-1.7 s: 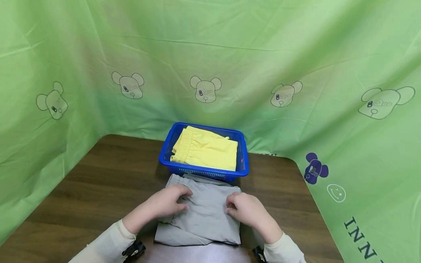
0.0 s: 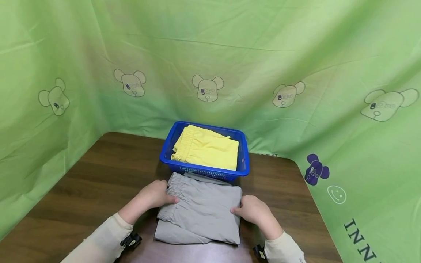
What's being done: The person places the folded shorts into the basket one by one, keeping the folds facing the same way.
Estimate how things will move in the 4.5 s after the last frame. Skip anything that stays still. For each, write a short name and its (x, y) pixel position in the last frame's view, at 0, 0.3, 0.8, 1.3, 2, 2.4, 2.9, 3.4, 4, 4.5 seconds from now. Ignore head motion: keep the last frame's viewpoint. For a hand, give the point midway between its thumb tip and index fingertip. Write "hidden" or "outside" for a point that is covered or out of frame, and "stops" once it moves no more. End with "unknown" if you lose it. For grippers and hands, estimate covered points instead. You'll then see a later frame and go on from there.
left hand: (175, 196) (175, 195) (177, 193) (181, 195) (183, 193) (181, 191) (181, 191) (181, 193) (175, 186) (181, 188)
right hand: (241, 214) (241, 214) (240, 214) (240, 213) (241, 213) (239, 211) (233, 205) (230, 200) stops

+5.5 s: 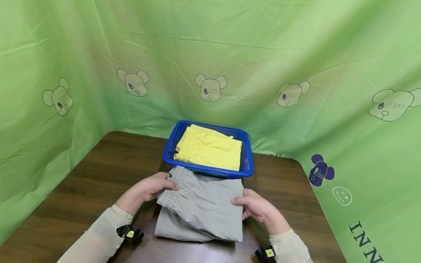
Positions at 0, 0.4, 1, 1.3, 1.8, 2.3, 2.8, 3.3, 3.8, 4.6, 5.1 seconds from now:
folded gray shorts: (202, 205) (205, 207) (206, 204) (205, 201) (206, 197) (206, 194) (206, 186) (206, 179) (206, 169) (207, 156) (206, 142)
left hand: (182, 188) (185, 189) (185, 187) (183, 184) (183, 181) (181, 177) (179, 170) (178, 163) (179, 155) (179, 141) (178, 128)
right hand: (234, 201) (236, 202) (240, 201) (240, 197) (244, 193) (246, 189) (247, 181) (247, 174) (247, 166) (246, 149) (245, 136)

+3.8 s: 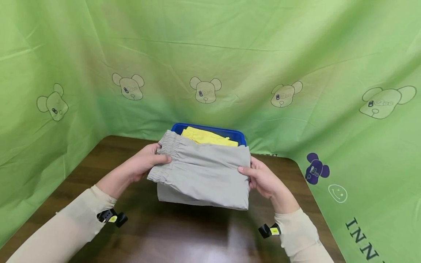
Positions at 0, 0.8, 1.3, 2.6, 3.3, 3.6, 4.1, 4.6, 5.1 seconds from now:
folded gray shorts: (202, 170) (202, 157) (202, 143) (200, 130) (206, 133) (206, 134) (207, 138) (207, 142) (207, 146)
left hand: (175, 157) (175, 143) (174, 130) (176, 116) (182, 121) (183, 122) (184, 127) (185, 132) (185, 135)
right hand: (242, 166) (241, 149) (240, 136) (235, 122) (239, 127) (240, 130) (239, 135) (239, 140) (239, 144)

